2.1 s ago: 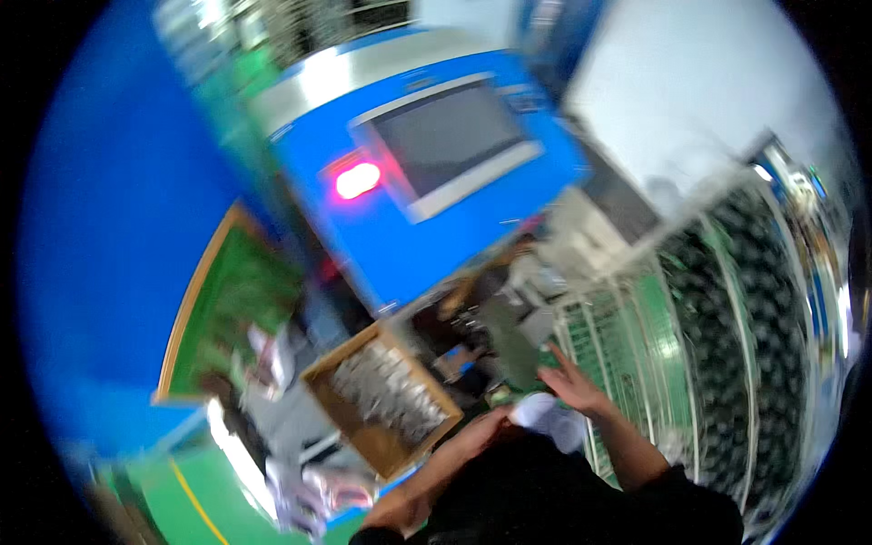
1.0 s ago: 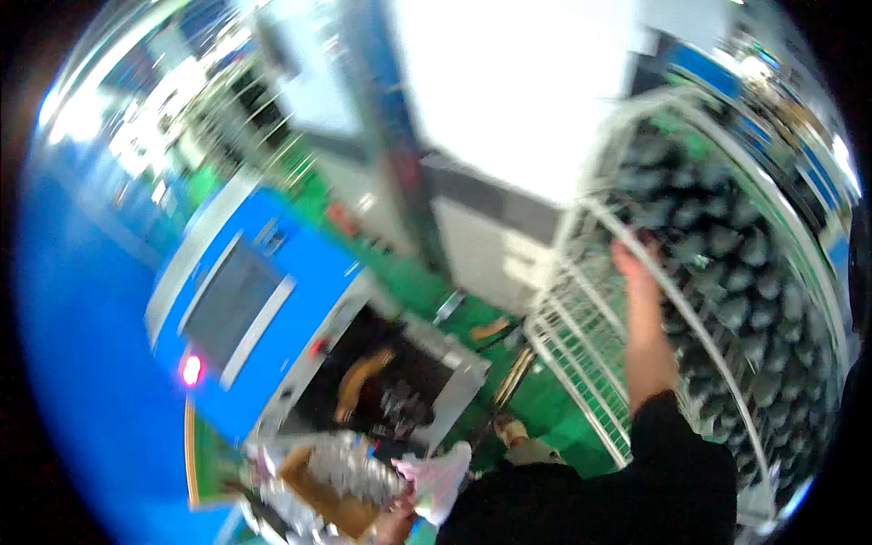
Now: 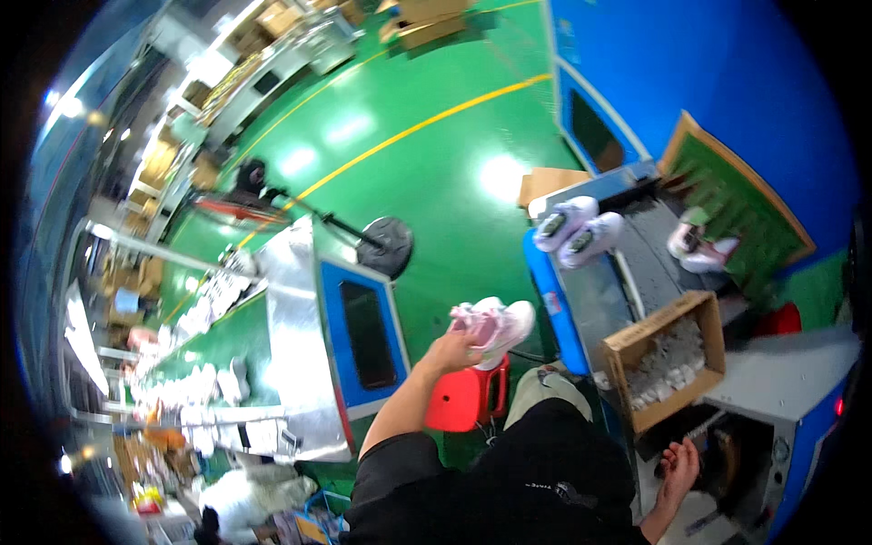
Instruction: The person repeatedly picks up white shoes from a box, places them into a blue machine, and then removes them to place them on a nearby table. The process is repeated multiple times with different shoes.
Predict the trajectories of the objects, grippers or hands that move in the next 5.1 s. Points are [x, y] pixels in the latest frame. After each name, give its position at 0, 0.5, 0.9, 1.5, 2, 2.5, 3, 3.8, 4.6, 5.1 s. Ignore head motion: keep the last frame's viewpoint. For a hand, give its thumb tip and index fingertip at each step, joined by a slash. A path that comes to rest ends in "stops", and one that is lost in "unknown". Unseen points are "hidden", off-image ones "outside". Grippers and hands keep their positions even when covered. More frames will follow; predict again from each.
pink and white sneaker: [708, 256] [708, 256] [715, 253] [720, 276] [709, 451] [682, 527] [687, 510] [717, 476] [636, 505] [638, 478]
dark green shoe last: hidden hidden hidden hidden hidden [668, 491] hidden hidden [672, 487] [631, 513]
small white insert: hidden hidden hidden hidden hidden hidden [680, 465] [676, 391] hidden hidden
left hand: [479, 356]/[475, 346] [426, 331]/[424, 323] [683, 282]/[688, 263] [694, 296]/[685, 275] [666, 434]/[669, 421] [670, 483]/[653, 491] [675, 471]/[671, 473] [675, 396]/[663, 390] [638, 481]/[614, 496] [635, 473]/[648, 462]
right hand: [686, 445]/[686, 438] [728, 434]/[735, 421] [779, 454]/[799, 445] [769, 449]/[791, 451] [692, 461]/[725, 437] [658, 538]/[682, 510] [658, 523]/[691, 504] [689, 477]/[720, 477] [613, 511]/[656, 511] [624, 541]/[631, 526]

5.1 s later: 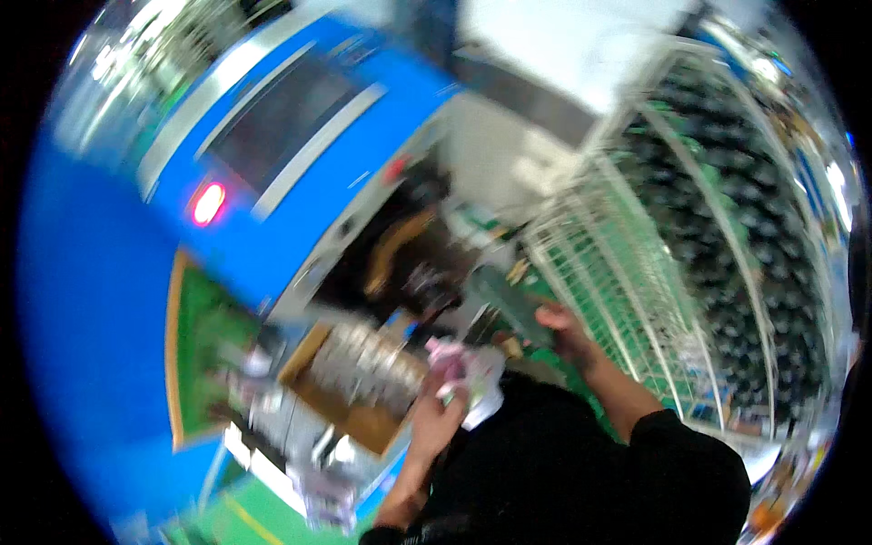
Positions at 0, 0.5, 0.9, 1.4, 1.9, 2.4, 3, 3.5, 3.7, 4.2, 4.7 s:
pink and white sneaker: [466, 377] [512, 352] [469, 377] [344, 467] [342, 472] stops
dark green shoe last: [510, 305] [687, 239] [687, 206] hidden hidden hidden hidden hidden hidden hidden hidden
pink and white sneaker: [252, 396] [252, 396] [252, 396] [252, 396] [251, 385] [283, 423] [455, 356] [503, 318] [499, 284] [425, 266] [420, 257]
dark green shoe last: [253, 403] [253, 403] [253, 403] [253, 403] [257, 396] [279, 462] [361, 405] [465, 323] hidden hidden hidden
small white insert: hidden hidden hidden hidden hidden hidden hidden [447, 328] [481, 325] [463, 317] hidden
left hand: [463, 390]/[448, 368] [512, 349]/[495, 355] [432, 410]/[432, 399] [378, 469]/[372, 475] [270, 381]/[266, 394] [297, 443]/[310, 432] [425, 375]/[428, 360] [450, 334]/[453, 334] [484, 336]/[474, 327] [466, 319]/[468, 320] [373, 391]/[379, 394]
right hand: [539, 314]/[522, 302] [704, 253]/[690, 233] [695, 200]/[690, 199] [440, 234]/[428, 217] [323, 280]/[301, 236] [336, 304]/[309, 278] [482, 366]/[433, 302] [521, 305]/[490, 293] [512, 276]/[485, 251] [431, 280]/[415, 233] [439, 274]/[424, 225]

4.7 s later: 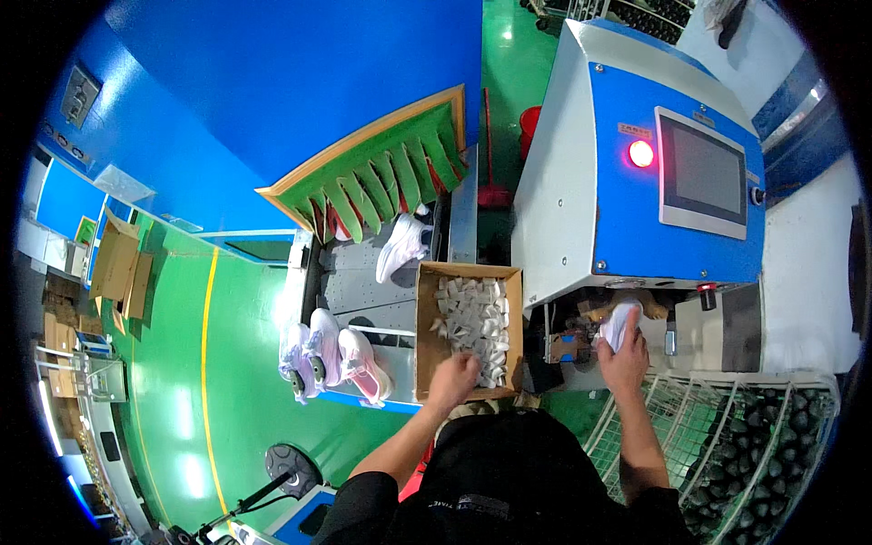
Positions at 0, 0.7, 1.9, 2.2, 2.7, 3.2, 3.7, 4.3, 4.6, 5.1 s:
pink and white sneaker: [620, 327] [552, 430] [544, 435] [379, 368] [388, 367] [386, 376] stops
dark green shoe last: hidden [608, 362] [715, 479] hidden hidden hidden hidden hidden hidden hidden
lavender and white sneaker: [403, 247] [403, 247] [403, 247] [403, 247] [403, 247] [391, 261] [397, 220] [434, 415] [457, 472] [509, 517]
lavender and white sneaker: hidden hidden hidden hidden [306, 236] [304, 238] [302, 240] [333, 362] [421, 462] outside
left hand: [479, 357]/[472, 361] [547, 428]/[538, 420] [510, 440]/[516, 429] [377, 408]/[374, 391] [393, 400]/[388, 402] [357, 243]/[349, 234] [343, 262]/[341, 265] [384, 376]/[368, 346] [410, 434]/[401, 394] [501, 501]/[472, 475]
right hand: [609, 347]/[641, 312] [607, 376]/[612, 355] [718, 492]/[717, 485] [667, 438]/[663, 431] [451, 333]/[437, 326] [397, 265]/[381, 252] [410, 227]/[398, 200] [432, 419]/[439, 397] [456, 481]/[473, 453] [517, 498]/[514, 471]

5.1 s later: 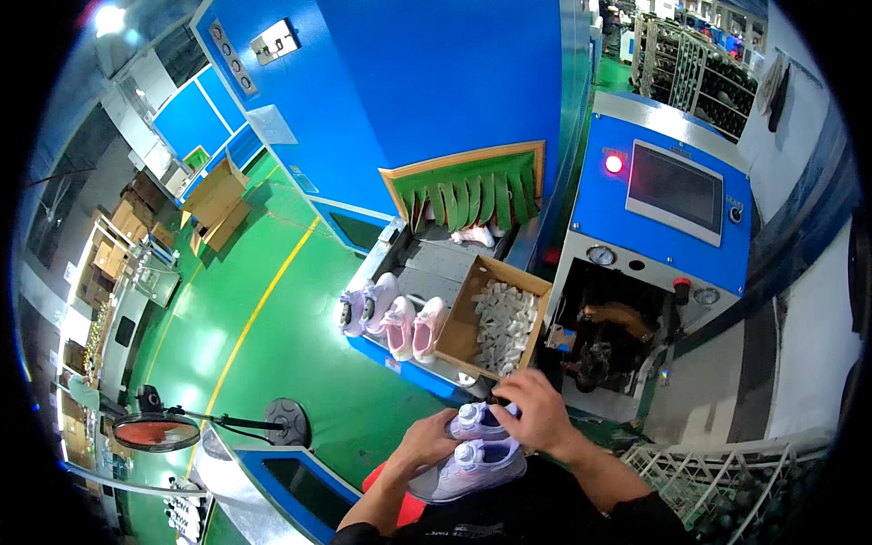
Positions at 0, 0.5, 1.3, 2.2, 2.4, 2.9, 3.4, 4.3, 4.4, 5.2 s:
lavender and white sneaker: [473, 469] [436, 495] [353, 509] hidden hidden hidden hidden hidden hidden hidden
lavender and white sneaker: [484, 421] [422, 475] [303, 502] hidden hidden hidden hidden hidden hidden hidden
pink and white sneaker: hidden hidden hidden hidden [421, 223] [421, 223] [434, 229] [410, 233] [414, 238] [598, 403]
dark green shoe last: hidden hidden hidden hidden hidden hidden hidden [407, 210] [412, 214] [592, 381]
left hand: [474, 441]/[460, 413] [419, 454]/[423, 436] [362, 494]/[366, 489] [314, 497]/[313, 496] [391, 437]/[389, 429] [439, 294]/[442, 294] [429, 240]/[430, 231] [406, 271]/[393, 249] [409, 278]/[395, 256] [560, 434]/[569, 423]
right hand: [491, 415]/[498, 385] [461, 462]/[452, 438] [366, 485]/[366, 474] [460, 442]/[464, 430] [519, 410]/[524, 395] [608, 264]/[619, 241] [602, 277]/[631, 254] [563, 267]/[587, 239] [545, 275]/[574, 247] [610, 408]/[604, 387]

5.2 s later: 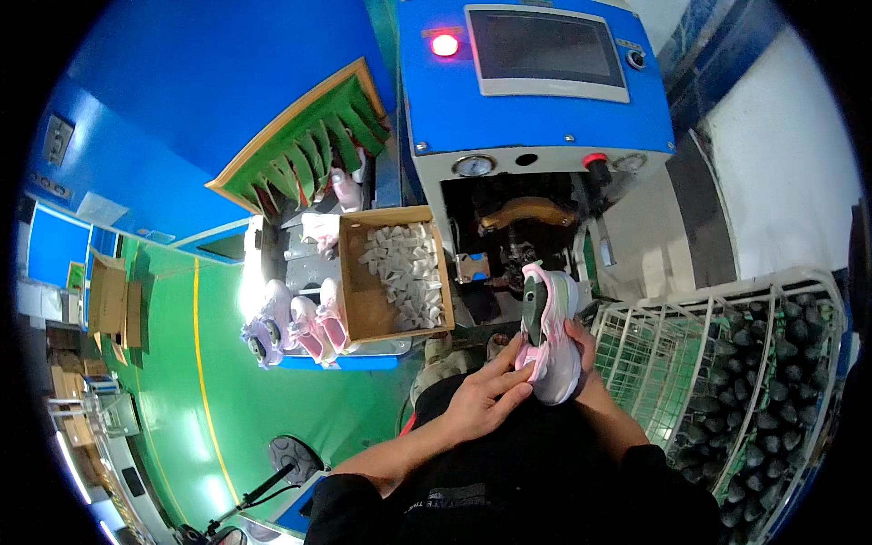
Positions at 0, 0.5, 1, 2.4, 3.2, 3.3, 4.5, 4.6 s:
pink and white sneaker: [550, 334] [543, 349] [542, 265] [493, 365] [522, 380] [518, 378] [342, 317] [350, 317]
dark green shoe last: [533, 308] [505, 343] hidden [533, 275] [676, 493] [683, 500] hidden hidden
small white insert: hidden [502, 319] [529, 299] hidden hidden hidden hidden hidden
left hand: [525, 387]/[528, 367] [505, 326]/[505, 327] [526, 305]/[527, 309] [480, 345]/[492, 353] [509, 367]/[503, 365] [503, 365]/[498, 363] [355, 358]/[356, 353] [358, 359]/[353, 355]
right hand: [566, 327]/[548, 302] [554, 356]/[555, 305] [539, 279]/[542, 229] [522, 302]/[534, 285] [665, 506]/[675, 490] [676, 506]/[687, 488] [528, 359]/[536, 338] [523, 358]/[531, 336]

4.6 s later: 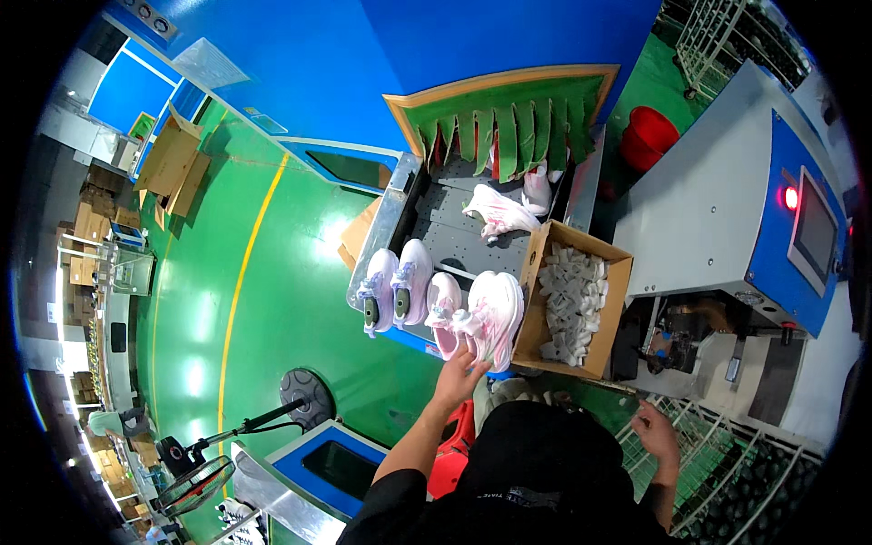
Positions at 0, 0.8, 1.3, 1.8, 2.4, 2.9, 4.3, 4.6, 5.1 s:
pink and white sneaker: [481, 302] [446, 407] outside hidden hidden hidden hidden hidden hidden
pink and white sneaker: [499, 322] [476, 389] outside hidden hidden hidden hidden hidden hidden
pink and white sneaker: hidden hidden hidden hidden [503, 168] [505, 180] [670, 427] [704, 388] [694, 350]
small white insert: hidden hidden hidden hidden hidden hidden [656, 390] [672, 397] [633, 372]
left hand: [488, 366]/[480, 358] [465, 444]/[460, 427] outside [418, 408]/[414, 400] [515, 175]/[498, 174] [500, 176]/[509, 181] [655, 401]/[652, 397] [668, 401]/[667, 392] [634, 375]/[625, 375]
right hand: [635, 419]/[644, 400] [641, 419]/[649, 398] [616, 402]/[610, 378] [652, 381]/[649, 364] [746, 307]/[771, 281] [734, 293]/[771, 283] [682, 432]/[688, 403] [710, 386]/[729, 361] [682, 356]/[709, 325]

